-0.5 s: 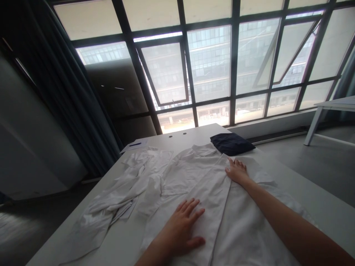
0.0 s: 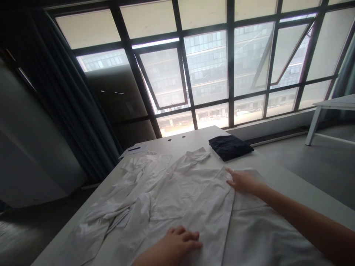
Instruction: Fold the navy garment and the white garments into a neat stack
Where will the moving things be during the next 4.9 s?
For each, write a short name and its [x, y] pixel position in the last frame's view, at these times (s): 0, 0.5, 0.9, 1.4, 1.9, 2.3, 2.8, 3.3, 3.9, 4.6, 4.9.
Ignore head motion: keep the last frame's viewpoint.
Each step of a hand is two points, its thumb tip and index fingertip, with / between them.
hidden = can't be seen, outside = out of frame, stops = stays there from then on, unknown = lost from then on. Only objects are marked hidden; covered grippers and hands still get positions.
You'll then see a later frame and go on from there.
white long-sleeved shirt: [216, 216] [219, 213] [219, 214] [218, 215] [222, 211] [220, 211] [219, 212] [216, 212] [216, 207] [215, 204] [216, 199]
left hand: outside/[204, 247] [175, 182]/[172, 176] [175, 187]/[170, 178] [175, 188]/[171, 181] [193, 184]/[187, 175] [192, 185]/[187, 175] [191, 185]/[187, 176] [183, 177]/[181, 173] unknown
right hand: [227, 179]/[225, 168] [244, 166]/[247, 168] [243, 163]/[243, 163] [240, 168]/[238, 166] [243, 161]/[242, 162] [225, 167]/[226, 168] [207, 176]/[209, 170] [205, 179]/[207, 170] [205, 177]/[207, 169] stops

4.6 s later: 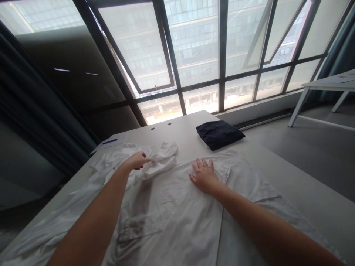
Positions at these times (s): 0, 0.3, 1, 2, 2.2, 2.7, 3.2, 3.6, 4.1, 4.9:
white long-sleeved shirt: [200, 208] [201, 204] [202, 215] [186, 213] [187, 219] [187, 231] [190, 233] [192, 235] [193, 234] [193, 227]
right hand: [189, 175]/[192, 163] [190, 174]/[193, 163] [198, 161]/[195, 164] [184, 185]/[184, 170] [204, 188]/[197, 177] outside/[261, 261] [265, 239]/[262, 236] [257, 242]/[251, 232] [259, 245]/[251, 239] [243, 204]/[236, 188]

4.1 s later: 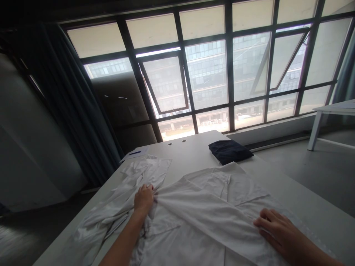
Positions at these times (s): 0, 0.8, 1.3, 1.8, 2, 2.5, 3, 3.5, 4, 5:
white long-sleeved shirt: [210, 222] [209, 220] [210, 215] [208, 202] [209, 199] [210, 200] [206, 189] [205, 190] [205, 189] [211, 222]
left hand: [154, 191]/[155, 190] [157, 200]/[152, 194] [151, 196]/[151, 198] [158, 171]/[158, 169] [194, 206]/[194, 196] [173, 251]/[179, 240] [154, 211]/[154, 216] [151, 210]/[151, 207] [201, 213]/[197, 196] [156, 218]/[153, 218]
right hand: [260, 231]/[255, 229] [249, 205]/[244, 194] [239, 170]/[236, 169] [229, 154]/[228, 152] [210, 196]/[211, 193] [258, 236]/[234, 217] [265, 181]/[263, 187] [261, 182]/[260, 183] [210, 215]/[207, 198] [251, 190]/[258, 195]

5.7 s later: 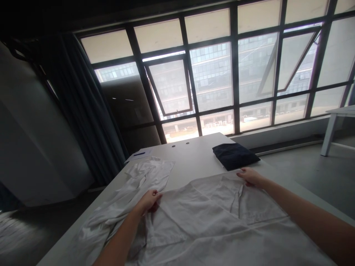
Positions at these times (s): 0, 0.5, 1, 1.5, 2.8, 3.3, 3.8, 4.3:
white long-sleeved shirt: [211, 222] [212, 223] [219, 226] [215, 225] [213, 226] [215, 226] [218, 224] [221, 224]
left hand: [166, 192]/[161, 197] [157, 203]/[154, 205] [166, 217]/[174, 204] [206, 208]/[205, 194] [140, 227]/[134, 222] [148, 234]/[142, 220] [151, 220]/[141, 213] [150, 202]/[155, 207]
right hand: [234, 171]/[238, 168] [250, 179]/[250, 179] [266, 199]/[266, 200] [231, 199]/[226, 192] [232, 214]/[228, 197] [240, 204]/[236, 190] [195, 233]/[191, 202] [186, 213]/[187, 194]

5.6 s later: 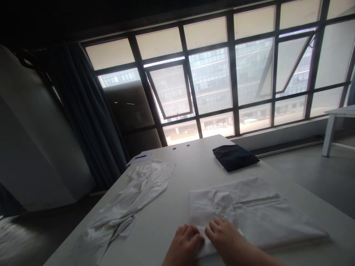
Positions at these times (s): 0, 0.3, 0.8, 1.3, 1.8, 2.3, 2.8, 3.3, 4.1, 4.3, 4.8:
white long-sleeved shirt: [244, 216] [244, 218] [244, 218] [242, 215] [242, 214] [240, 211] [241, 210] [243, 211] [211, 217] [213, 217] [216, 216]
left hand: [197, 254]/[202, 242] [199, 261]/[208, 242] [187, 207]/[190, 202] [188, 192]/[188, 194] [189, 198]/[192, 189] [247, 257]/[219, 212] [236, 236]/[224, 207] [234, 228]/[225, 206] [186, 183]/[196, 189] [195, 189]/[194, 193] [197, 199]/[195, 194]
right hand: [212, 244]/[208, 238] [225, 249]/[215, 243] [216, 193]/[214, 193] [210, 186]/[210, 187] [203, 198]/[201, 194] [206, 189]/[205, 184] [256, 182]/[260, 182] [262, 187]/[263, 186] [202, 196]/[200, 191] [198, 212]/[196, 203] [212, 182]/[210, 178]

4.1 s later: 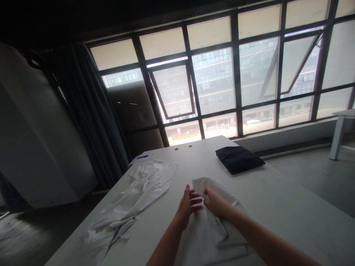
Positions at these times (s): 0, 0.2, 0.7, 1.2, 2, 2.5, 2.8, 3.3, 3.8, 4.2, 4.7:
white long-sleeved shirt: [215, 222] [217, 222] [221, 221] [212, 228] [210, 228] [203, 209] [197, 202] [198, 200] [197, 198] [197, 202] [197, 204]
left hand: [190, 185]/[199, 192] [199, 192]/[197, 195] [201, 202]/[198, 197] [191, 195]/[190, 198] [191, 200]/[194, 192] [200, 202]/[193, 191] [208, 210]/[204, 207] [209, 219]/[211, 210] [193, 219]/[199, 215] [197, 233]/[198, 227] [204, 212]/[197, 193]
right hand: [206, 199]/[203, 194] [202, 216]/[199, 207] [216, 185]/[214, 180] [217, 190]/[218, 194] [201, 216]/[199, 200] [209, 204]/[208, 191] [211, 195]/[209, 193] [216, 186]/[216, 192] [217, 220]/[204, 199] [227, 227]/[205, 201] [201, 219]/[200, 200]

